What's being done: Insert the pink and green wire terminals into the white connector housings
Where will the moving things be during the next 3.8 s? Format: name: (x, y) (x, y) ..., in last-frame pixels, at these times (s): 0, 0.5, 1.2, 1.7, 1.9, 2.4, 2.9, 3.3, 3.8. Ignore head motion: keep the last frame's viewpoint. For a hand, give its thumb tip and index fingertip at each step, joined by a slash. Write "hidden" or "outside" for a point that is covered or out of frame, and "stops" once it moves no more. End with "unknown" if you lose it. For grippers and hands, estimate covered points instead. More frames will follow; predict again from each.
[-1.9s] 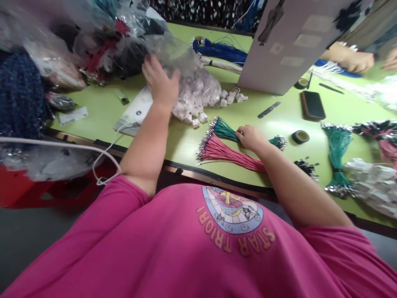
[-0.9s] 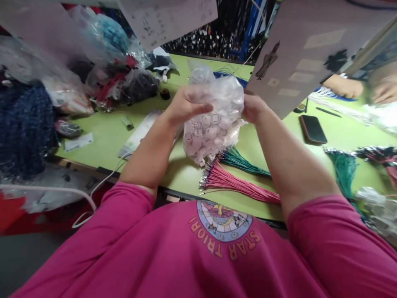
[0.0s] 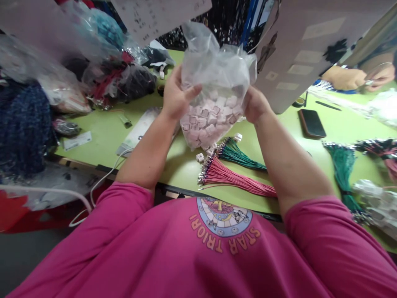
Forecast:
clear plastic bag: (215, 89) (209, 85) (206, 96) (214, 81) (214, 86) (217, 81) (220, 69) (216, 69) (212, 71)
heap of white connector housings: (210, 118) (208, 116) (208, 127) (213, 122) (209, 123) (209, 123) (211, 119) (211, 126) (206, 131)

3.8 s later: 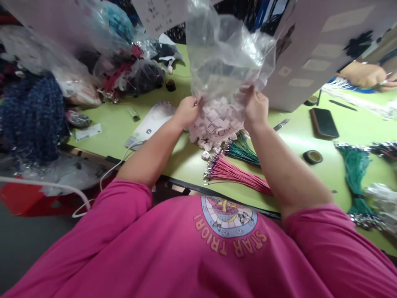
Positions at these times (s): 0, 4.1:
clear plastic bag: (226, 60) outside
right hand: (259, 76)/(242, 84) (124, 174)/(110, 173)

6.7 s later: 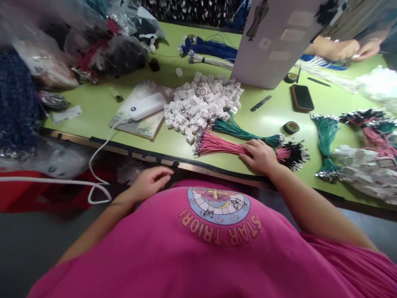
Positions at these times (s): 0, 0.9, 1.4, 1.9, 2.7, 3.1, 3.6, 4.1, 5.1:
white connector housing: hidden hidden (224, 92) (229, 102) (231, 106) (232, 105) (231, 110) (230, 115) (221, 106)
single green wire: hidden hidden (244, 107) (243, 105) (235, 115) (235, 116) (234, 116) (232, 118) (227, 114)
right hand: (240, 154)/(240, 146) (239, 132)/(236, 135) (244, 127)/(242, 124) (248, 123)/(242, 121) (235, 129)/(231, 134) (235, 130)/(232, 134) (232, 132)/(233, 138) (229, 132)/(227, 136) (226, 146)/(223, 146)

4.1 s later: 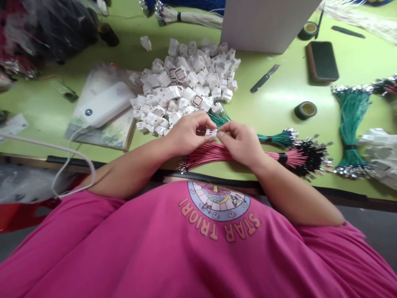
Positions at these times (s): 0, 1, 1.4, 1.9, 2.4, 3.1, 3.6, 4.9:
white connector housing: (211, 133) (203, 116) (208, 123) (208, 124) (212, 130) (267, 106) (229, 106) (229, 106)
single green wire: (218, 132) (212, 124) (218, 125) (220, 125) (222, 129) (261, 124) (249, 110) (249, 110)
single pink wire: hidden (214, 152) (226, 127) (222, 131) (220, 133) (252, 135) hidden hidden
left hand: (211, 139)/(213, 132) (204, 123)/(207, 113) (217, 130)/(213, 119) (215, 132)/(214, 121) (215, 139)/(213, 128) (174, 147)/(185, 137) (177, 144)/(181, 139) (211, 117)/(214, 116)
right hand: (221, 134)/(220, 138) (219, 153)/(215, 153) (231, 130)/(225, 134) (227, 132)/(226, 140) (220, 134)/(222, 142) (272, 111)/(271, 111) (233, 120)/(231, 123) (230, 124)/(227, 125)

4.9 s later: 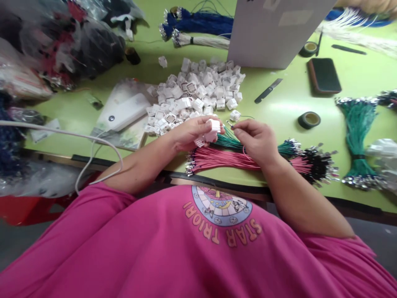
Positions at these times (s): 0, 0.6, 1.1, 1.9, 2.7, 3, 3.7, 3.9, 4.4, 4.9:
single green wire: (232, 127) (225, 134) (227, 132) (224, 130) (227, 135) (226, 133) (226, 132) (226, 136) (224, 136) (229, 133)
single pink wire: hidden hidden hidden hidden (212, 151) (232, 138) (228, 136) (227, 138) (225, 140) (239, 137)
left hand: (218, 124)/(220, 124) (221, 136)/(221, 130) (222, 132)/(221, 127) (217, 131)/(216, 123) (219, 129)/(221, 127) (220, 128)/(220, 127) (219, 128)/(219, 126) (225, 132)/(219, 132) (224, 136)/(219, 134) (219, 128)/(216, 128)
right hand: (235, 131)/(232, 132) (229, 138)/(226, 142) (232, 133)/(232, 140) (221, 143)/(219, 141) (218, 154)/(215, 158) (233, 134)/(230, 137) (233, 137)/(229, 140) (232, 140)/(230, 146) (226, 141)/(223, 145) (242, 127)/(238, 131)

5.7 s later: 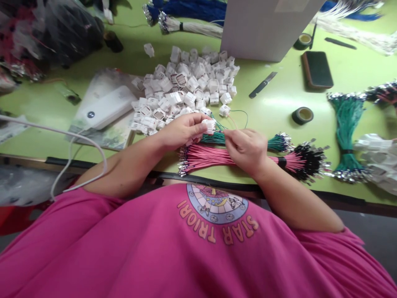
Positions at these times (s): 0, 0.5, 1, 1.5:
white connector housing: (208, 126) (212, 133) (269, 99) (233, 110)
single green wire: (220, 130) (220, 133) (251, 122) hidden
single pink wire: (223, 132) (219, 137) (253, 147) hidden
left hand: (217, 126)/(213, 126) (220, 137)/(214, 132) (204, 143)/(209, 139) (198, 122)/(202, 114)
right hand: (228, 136)/(223, 141) (222, 139)/(219, 145) (273, 110)/(271, 113) (229, 126)/(224, 127)

